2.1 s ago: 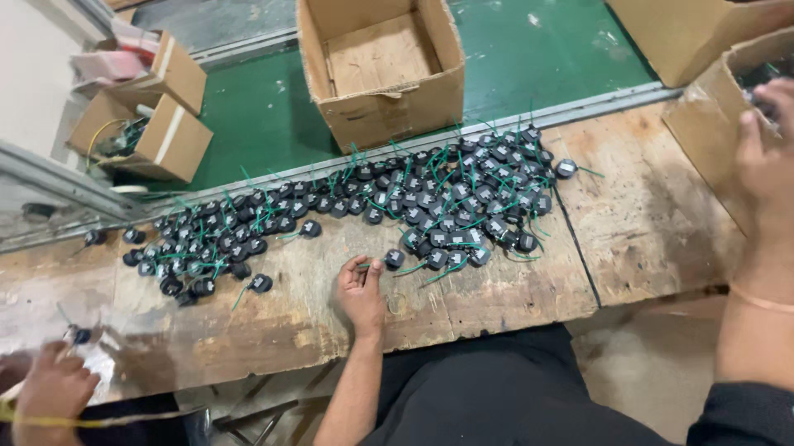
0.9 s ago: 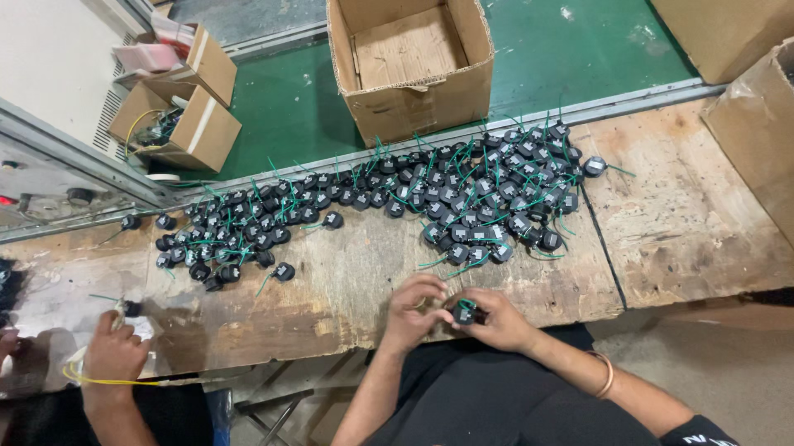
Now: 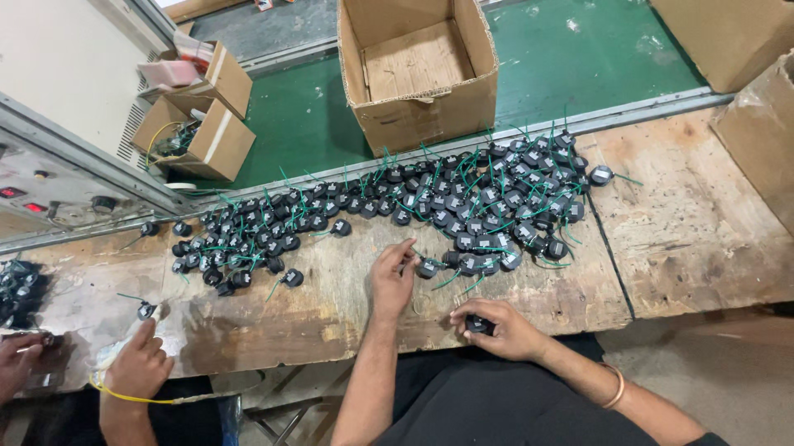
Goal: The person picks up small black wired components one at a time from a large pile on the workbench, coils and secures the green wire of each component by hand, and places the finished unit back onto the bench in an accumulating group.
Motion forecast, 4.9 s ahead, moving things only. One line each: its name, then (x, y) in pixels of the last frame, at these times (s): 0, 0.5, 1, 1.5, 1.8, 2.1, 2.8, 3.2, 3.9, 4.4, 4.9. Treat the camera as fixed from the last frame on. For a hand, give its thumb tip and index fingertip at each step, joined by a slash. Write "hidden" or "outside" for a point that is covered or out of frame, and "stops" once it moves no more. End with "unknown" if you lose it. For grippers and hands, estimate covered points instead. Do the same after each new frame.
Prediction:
black component with green wire: (427, 268) (402, 266) (472, 319) (472, 325) (471, 325) (471, 326) (475, 324) (472, 322) stops
left hand: (426, 256)/(421, 231) (394, 264)/(356, 244) (459, 309)/(458, 302) (434, 327)/(417, 319) (305, 352)/(297, 356) (180, 341)/(178, 339) (190, 429)/outside (121, 402)/(79, 383) (207, 364)/(191, 354) (412, 348)/(397, 326) (313, 222)/(259, 206)
right hand: (464, 335)/(454, 318) (462, 329)/(453, 300) (462, 333)/(451, 303) (463, 339)/(458, 318) (463, 339)/(459, 321) (464, 338)/(459, 320) (469, 336)/(462, 318) (467, 334)/(461, 316) (467, 331)/(460, 314) (470, 327)/(453, 297) (467, 324)/(455, 320)

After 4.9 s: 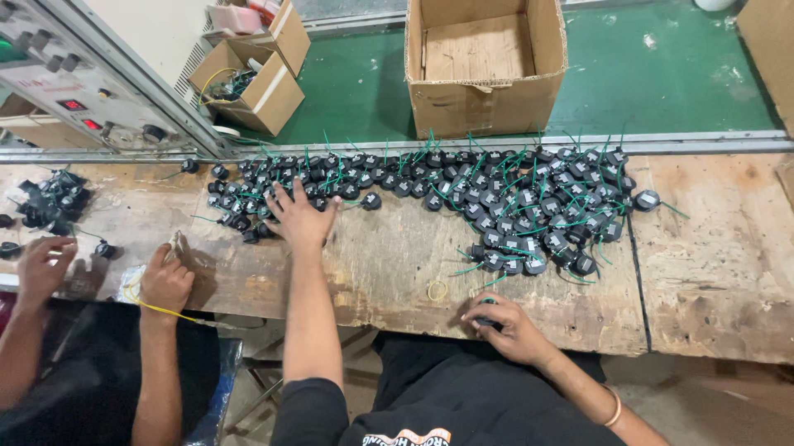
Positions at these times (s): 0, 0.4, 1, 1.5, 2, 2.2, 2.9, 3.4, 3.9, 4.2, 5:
black component with green wire: hidden hidden hidden hidden (430, 297) (431, 303) (430, 306) (422, 301) (418, 301) (411, 294) (407, 289)
black component with green wire: hidden hidden (342, 235) (360, 235) stops
cluster of black wired components: (301, 202) (311, 203) (399, 233) (413, 235) stops
left hand: (344, 192)/(295, 166) (356, 200)/(314, 167) (438, 248)/(421, 217) (456, 263)/(447, 247) (439, 295)/(428, 286) (440, 299)/(429, 293) (444, 300)/(430, 294) (438, 292)/(410, 270) (433, 291)/(401, 265) (430, 288)/(404, 264) (424, 284)/(405, 261)
right hand: (476, 325)/(464, 318) (468, 334)/(463, 318) (468, 339)/(462, 320) (473, 334)/(467, 317) (471, 330)/(467, 318) (473, 332)/(469, 320) (477, 332)/(470, 321) (481, 330)/(470, 322) (476, 326)/(469, 319) stops

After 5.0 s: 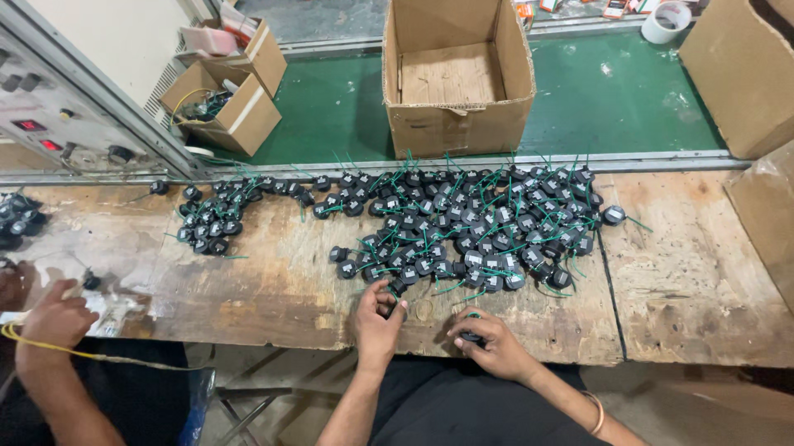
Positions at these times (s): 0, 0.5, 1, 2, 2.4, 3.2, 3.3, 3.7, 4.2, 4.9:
black component with green wire: (387, 307) (391, 314) (391, 314) (391, 314) (404, 307) (419, 321) stops
black component with green wire: (397, 287) (397, 287) (397, 287) (397, 287) (417, 295) (386, 297) (412, 309) (471, 336) (468, 338) (462, 345)
left hand: (404, 301)/(385, 279) (381, 310)/(363, 292) (144, 289)/(150, 287) (384, 323)/(361, 296) (420, 305)/(402, 293) (380, 290)/(363, 270) (402, 302)/(388, 282) (465, 315)/(463, 303) (467, 339)/(453, 328) (155, 291)/(160, 283)
right hand: (456, 341)/(451, 334) (456, 340)/(451, 335) (455, 341)/(454, 334) (449, 339)/(450, 334) (451, 341)/(451, 336) (452, 346)/(453, 322) (452, 351)/(453, 315) (454, 347)/(455, 312) (454, 350)/(457, 323) (451, 354)/(456, 330)

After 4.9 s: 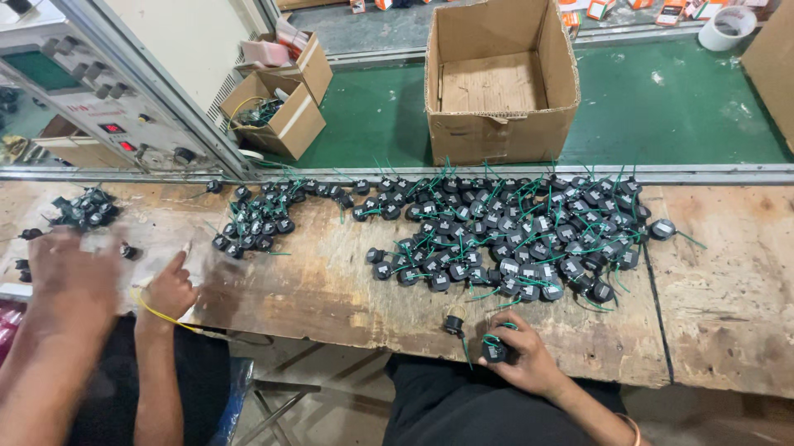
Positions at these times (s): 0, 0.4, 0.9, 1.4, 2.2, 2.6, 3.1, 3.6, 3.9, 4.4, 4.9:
black component with green wire: (453, 325) (453, 325) (453, 325) (474, 329) (509, 336) (508, 347) (504, 352) (522, 323) (522, 325) (525, 325) hidden
black component with green wire: (494, 351) (497, 349) (503, 351) (519, 356) (524, 358) (526, 360) (523, 364) (537, 338) (536, 338) (538, 336) (543, 329)
black component with green wire: hidden hidden hidden hidden hidden hidden hidden (480, 282) (480, 286) (485, 285) (526, 312)
left hand: (204, 279)/(209, 272) (189, 279)/(192, 260) (391, 321)/(381, 294) (465, 324)/(464, 308) (520, 338)/(517, 326) (492, 355)/(489, 345) (492, 349)/(485, 342) (475, 316)/(473, 294) (471, 302)/(479, 291) (480, 309)/(491, 295) (484, 308)/(488, 301)
right hand: (481, 362)/(487, 338) (484, 361)/(489, 337) (484, 363)/(488, 339) (484, 357)/(507, 347) (490, 357)/(492, 328) (492, 367)/(489, 335) (491, 366)/(490, 336) (506, 338)/(500, 309) (502, 337)/(497, 311) (507, 333)/(499, 305) (521, 324)/(510, 295)

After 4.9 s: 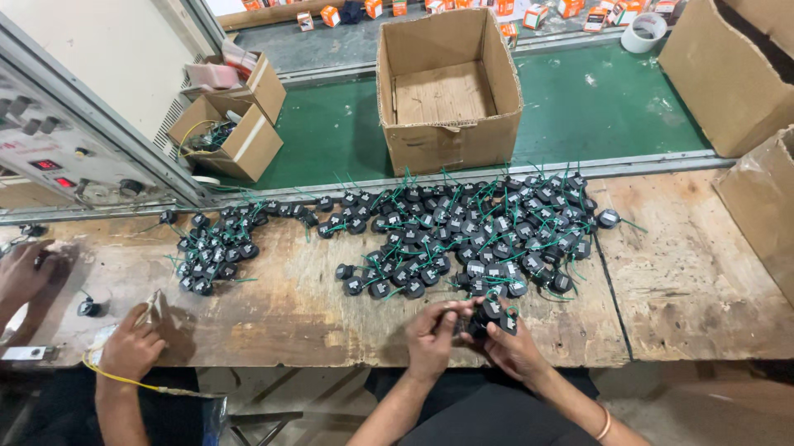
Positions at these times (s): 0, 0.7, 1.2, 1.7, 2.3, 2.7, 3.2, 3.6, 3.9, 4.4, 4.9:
black component with green wire: (507, 323) (503, 340) (515, 326) (513, 326) (530, 321) (521, 330) (507, 345) (502, 345) (520, 337) outside outside
black component with green wire: (491, 308) (485, 328) (502, 313) (498, 312) (524, 306) (510, 314) (497, 328) (492, 327) (509, 319) hidden hidden
black component with green wire: hidden (413, 289) (413, 289) (413, 289) (438, 295) (488, 331) (474, 333) (465, 340) (484, 338) hidden hidden
left hand: (452, 309)/(454, 302) (470, 331)/(458, 325) (395, 313)/(385, 305) (404, 296)/(400, 281) (436, 294)/(430, 285) (480, 314)/(484, 307) (473, 328)/(461, 324) (436, 318)/(427, 311) (424, 306)/(416, 297) (430, 312)/(424, 304) (423, 314)/(416, 305)
right hand: (487, 321)/(475, 294) (467, 341)/(467, 315) (492, 322)/(482, 296) (490, 323)/(478, 294) (513, 313)/(510, 280) (493, 331)/(491, 292) (471, 342)/(480, 310) (466, 344)/(476, 314) (490, 338)/(492, 300) outside outside

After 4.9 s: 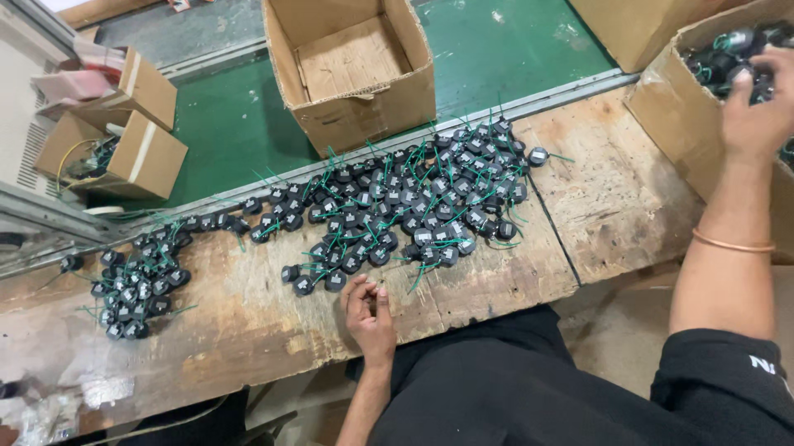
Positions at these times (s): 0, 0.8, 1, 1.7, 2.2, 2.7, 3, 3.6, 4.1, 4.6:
black component with green wire: (335, 281) (322, 304) (314, 307) (431, 301) (438, 307) (435, 308) (437, 300) hidden hidden hidden
black component with green wire: hidden (337, 283) (337, 283) (337, 283) (337, 283) (341, 288) (373, 291) (437, 298) (444, 308) (441, 290)
black component with green wire: (290, 274) (290, 274) (290, 274) (290, 274) (290, 274) (290, 274) (290, 274) (290, 274) (292, 268) (373, 299)
left hand: (380, 290)/(371, 283) (332, 294)/(312, 292) (324, 301)/(307, 296) (424, 311)/(420, 305) (382, 299)/(372, 295) (323, 276)/(316, 267) (327, 263)/(307, 257) (431, 304)/(418, 301) (296, 269)/(284, 253) (367, 294)/(362, 290)
right hand: (737, 81)/(747, 58) (427, 334)/(420, 329) (423, 325)/(407, 302) (419, 310)/(413, 289) (425, 320)/(423, 301) (428, 320)/(413, 301) (424, 313)/(413, 288) (425, 315)/(416, 290) (433, 323)/(420, 304) (428, 318)/(414, 282)

